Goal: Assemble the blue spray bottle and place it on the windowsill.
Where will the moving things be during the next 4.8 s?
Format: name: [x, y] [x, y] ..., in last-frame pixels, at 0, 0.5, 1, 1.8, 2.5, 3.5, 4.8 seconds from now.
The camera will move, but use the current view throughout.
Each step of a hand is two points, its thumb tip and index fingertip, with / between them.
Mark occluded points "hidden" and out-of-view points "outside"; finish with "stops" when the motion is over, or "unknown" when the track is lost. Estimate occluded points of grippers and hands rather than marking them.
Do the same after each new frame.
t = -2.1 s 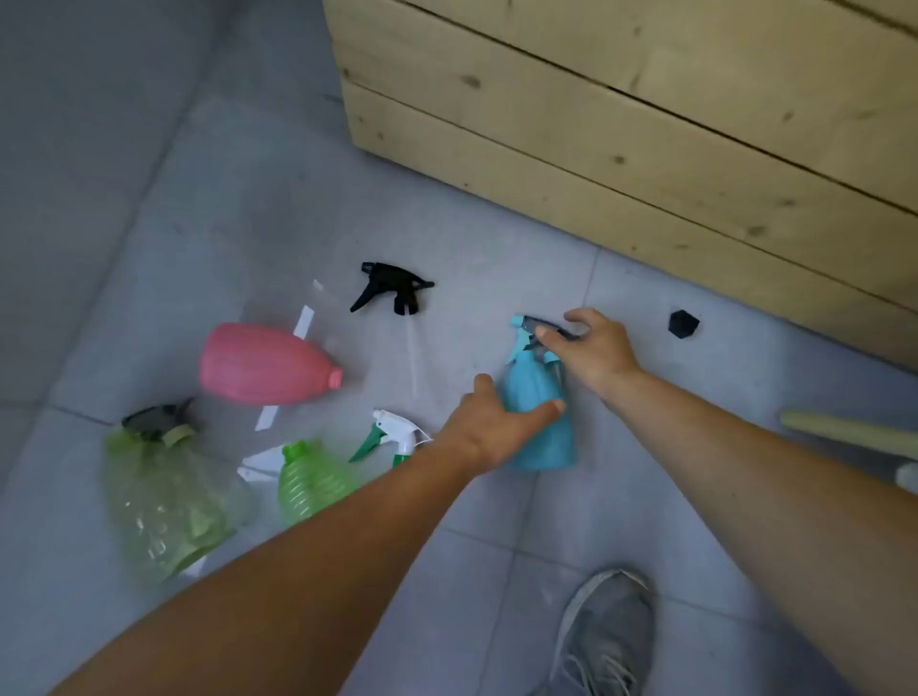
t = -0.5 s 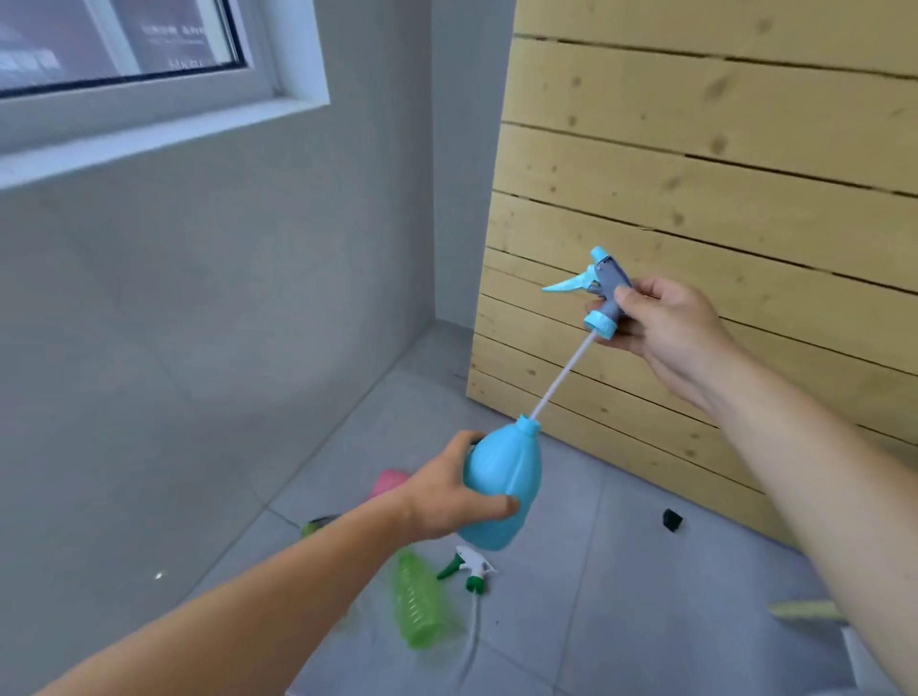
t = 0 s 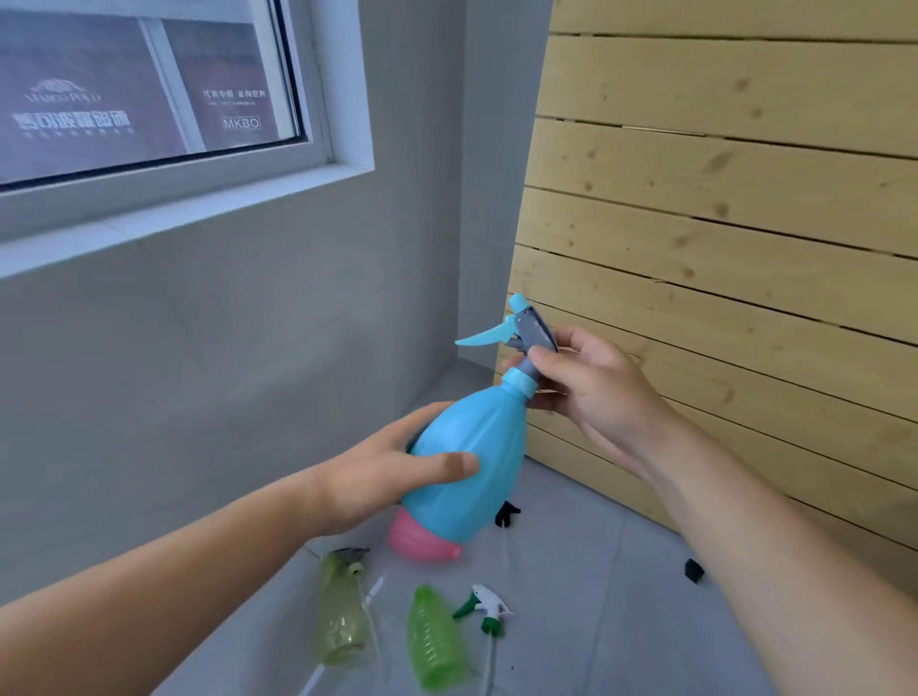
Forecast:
blue bottle body: [469, 459] [459, 463] [455, 433] [493, 454] [485, 470] [478, 463] [285, 141]
blue and gray spray head: [528, 330] [513, 342] [531, 356] [536, 346] [501, 347] [483, 328] [239, 33]
left hand: [480, 465]/[488, 418] [468, 459]/[478, 421] [471, 405]/[407, 353] [490, 440]/[485, 443] [509, 453]/[487, 441] [474, 442]/[480, 431] [273, 131]/[248, 116]
right hand: [530, 349]/[525, 343] [504, 394]/[499, 378] [507, 387]/[506, 383] [528, 382]/[520, 375] [504, 387]/[493, 387] [498, 370]/[493, 372] [282, 121]/[285, 113]

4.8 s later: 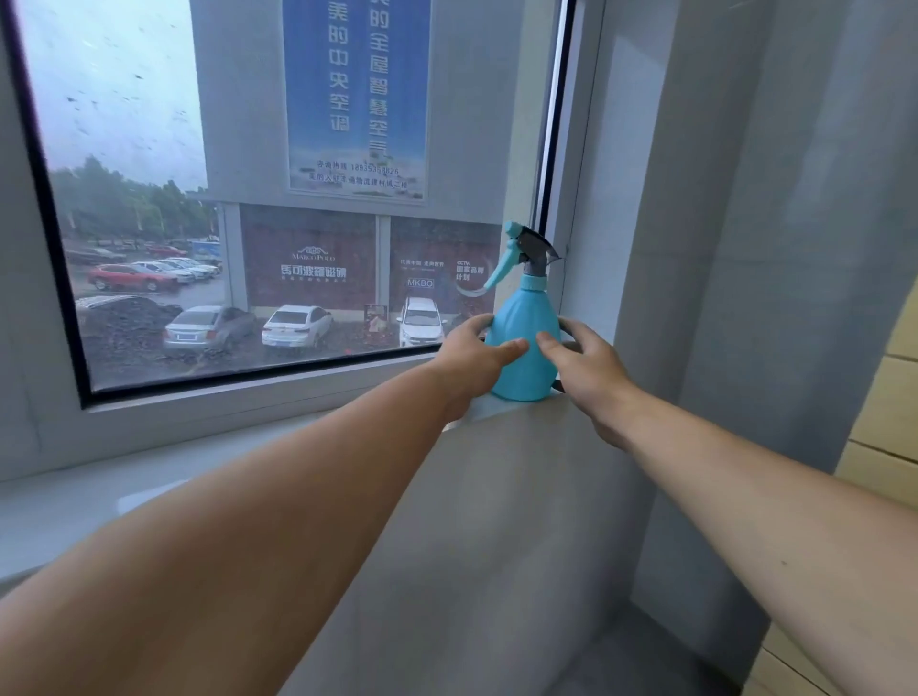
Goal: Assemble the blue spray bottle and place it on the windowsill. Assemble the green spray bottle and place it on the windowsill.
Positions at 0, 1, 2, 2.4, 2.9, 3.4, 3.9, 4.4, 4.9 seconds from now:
left hand: [527, 340]/[495, 317] [536, 348]/[485, 335] outside outside outside outside unknown
right hand: [540, 332]/[540, 320] [605, 381]/[618, 365] outside outside outside outside outside outside outside

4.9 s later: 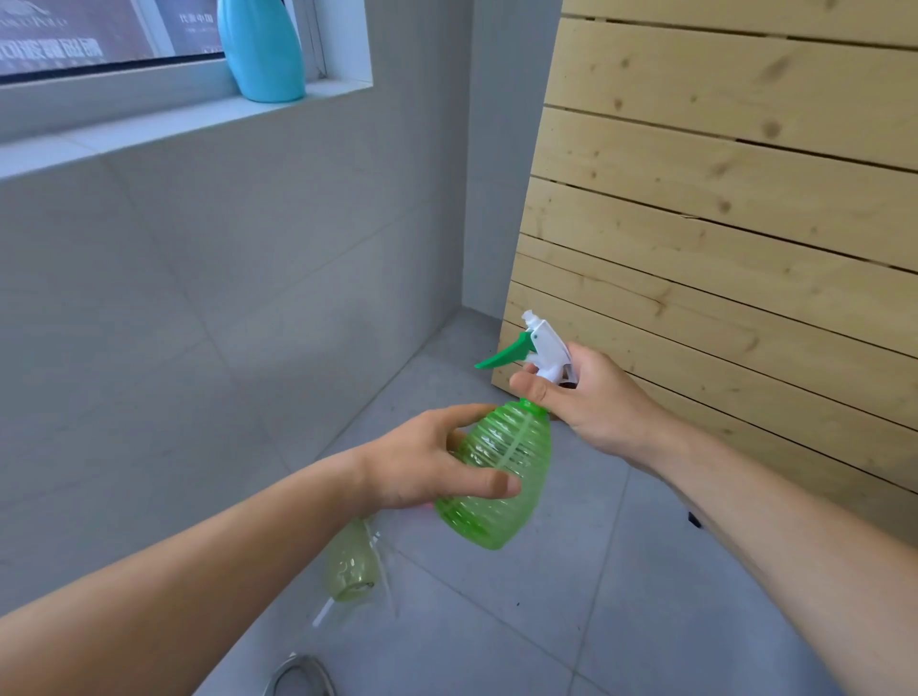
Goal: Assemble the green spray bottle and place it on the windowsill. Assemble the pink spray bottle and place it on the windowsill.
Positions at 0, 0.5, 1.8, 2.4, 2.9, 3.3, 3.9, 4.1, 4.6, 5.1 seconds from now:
green ribbed bottle body: [498, 471] [496, 464] [490, 436] [348, 220] [168, 36] [177, 54] [182, 57] [175, 54] stops
white and green spray head: [545, 346] [544, 340] [517, 313] [296, 51] outside outside outside stops
left hand: [512, 486]/[520, 427] [513, 477]/[520, 420] [515, 459]/[502, 396] [328, 209]/[327, 163] [140, 15]/[115, 1] [151, 30]/[133, 31] [143, 29]/[105, 47] [118, 14]/[85, 35] [417, 348]/[400, 351] [444, 492]/[432, 442]
right hand: [510, 374]/[517, 369] [512, 380]/[522, 375] [509, 354]/[506, 351] [348, 188]/[348, 152] outside [173, 3]/[188, 3] [179, 16]/outside [219, 49]/[230, 66] [465, 367]/[466, 376] [499, 452]/[508, 450]

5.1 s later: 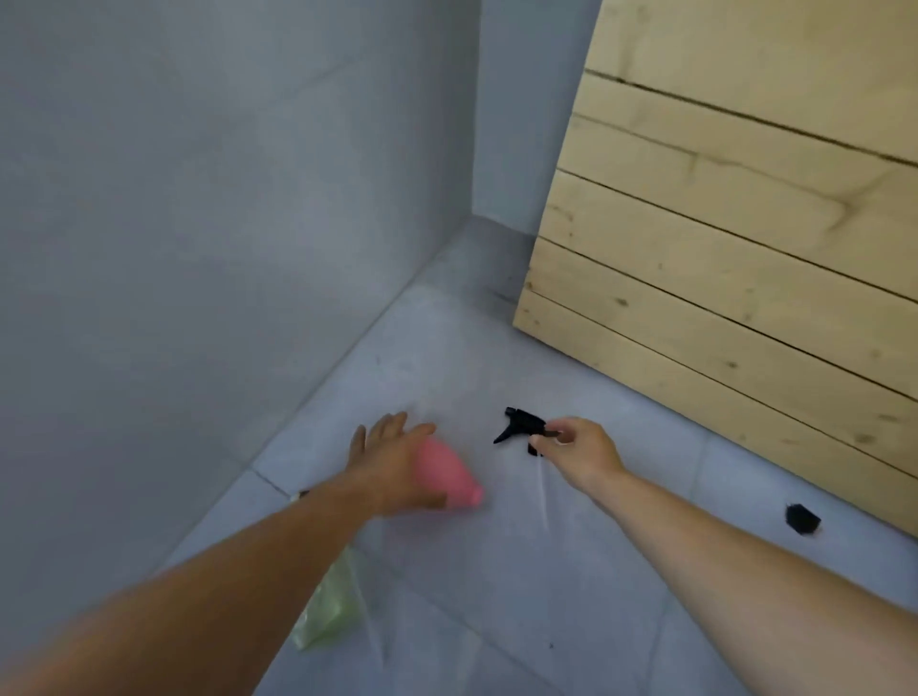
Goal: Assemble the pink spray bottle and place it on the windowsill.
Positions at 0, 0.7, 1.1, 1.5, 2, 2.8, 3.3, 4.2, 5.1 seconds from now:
pink bottle body: [442, 474] [442, 482] [457, 503] hidden hidden hidden hidden hidden hidden
black spray head: [525, 425] [527, 429] [633, 344] hidden hidden hidden hidden hidden hidden
left hand: [448, 504]/[431, 421] [444, 528]/[434, 451] [466, 518]/[439, 424] outside/[399, 457] outside/[431, 490] unknown
right hand: [530, 442]/[541, 434] [527, 444]/[538, 439] [595, 354]/[605, 339] unknown

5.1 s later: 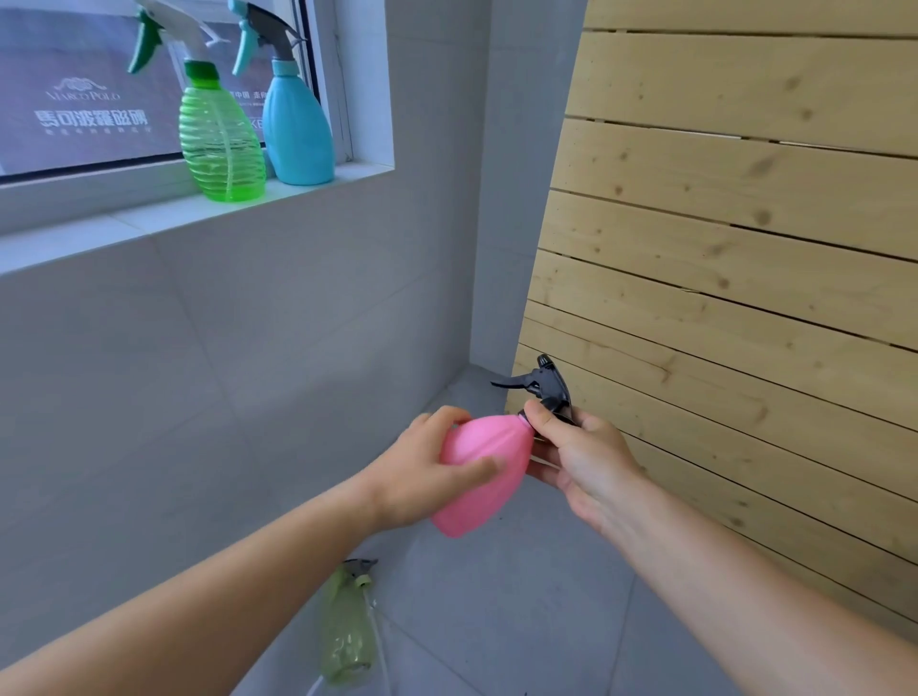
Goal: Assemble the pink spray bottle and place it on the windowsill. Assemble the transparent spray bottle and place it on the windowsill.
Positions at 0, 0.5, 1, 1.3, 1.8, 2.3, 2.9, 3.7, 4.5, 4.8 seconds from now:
pink bottle body: [482, 471] [475, 478] [483, 481] [483, 485] [484, 468] [355, 325] [114, 161] stops
black spray head: [545, 386] [528, 377] [525, 368] [522, 361] [502, 338] [313, 169] outside [28, 9] [21, 9] [21, 9]
left hand: [506, 465]/[481, 426] [506, 475]/[482, 435] [513, 470]/[490, 450] [513, 463]/[504, 444] [488, 427]/[490, 427] [325, 299]/[337, 266] [73, 143]/[59, 134] [77, 145]/[58, 129] [111, 246]/[102, 240] [288, 467]/[282, 481]
right hand: [523, 404]/[523, 408] [514, 403]/[510, 405] [515, 396]/[513, 400] [514, 394]/[514, 395] [519, 376]/[507, 382] [386, 303]/[367, 271] [112, 138]/[116, 107] [113, 138]/[121, 115] [246, 270]/[248, 270] [350, 434]/[351, 433]

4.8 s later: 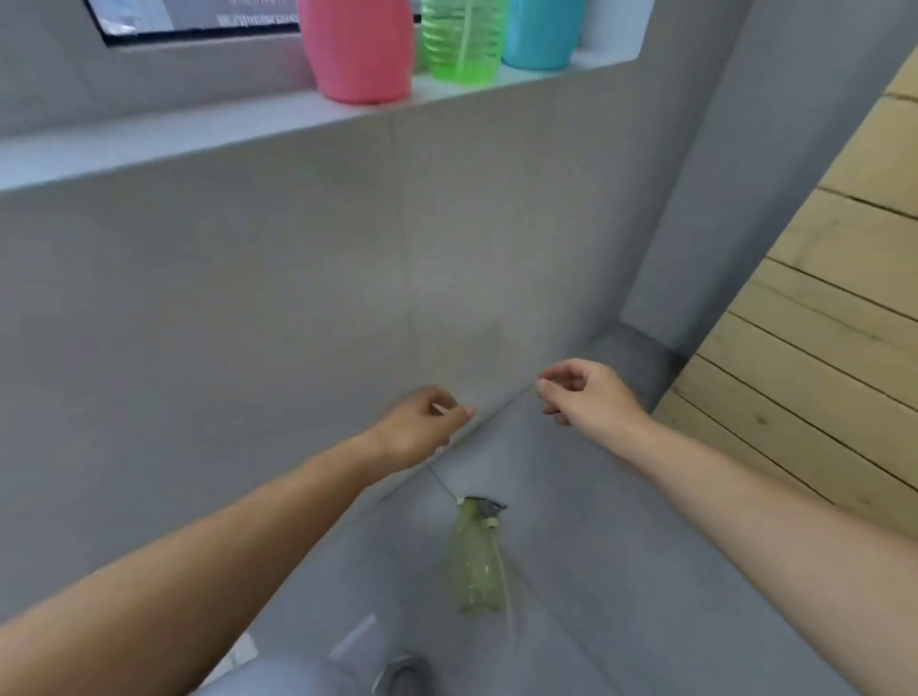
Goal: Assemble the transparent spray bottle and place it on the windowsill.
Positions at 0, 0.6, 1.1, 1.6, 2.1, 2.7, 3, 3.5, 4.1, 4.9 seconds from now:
transparent yellowish bottle body: [478, 563] [478, 563] [459, 577] [498, 527] [643, 510] [673, 557] [762, 576] [780, 592] [777, 598] [764, 590]
pale green and gray spray head: [485, 508] [485, 508] [475, 510] [541, 445] [885, 303] outside [884, 367] [853, 369] [836, 386] [843, 389]
left hand: [473, 407]/[460, 419] [487, 522]/[443, 533] [467, 550]/[454, 561] [515, 509]/[494, 499] [689, 508]/[638, 463] [725, 587]/[681, 477] [823, 590]/[797, 522] [848, 568]/[827, 522] [846, 566]/[829, 522] [837, 563]/[829, 512]
right hand: [540, 386]/[541, 384] [492, 494]/[504, 491] [469, 515]/[490, 506] [541, 451]/[547, 452] [898, 325]/[884, 320] outside [915, 411]/[903, 392] [872, 418]/[845, 386] [837, 438]/[832, 408] [827, 441]/[828, 415]

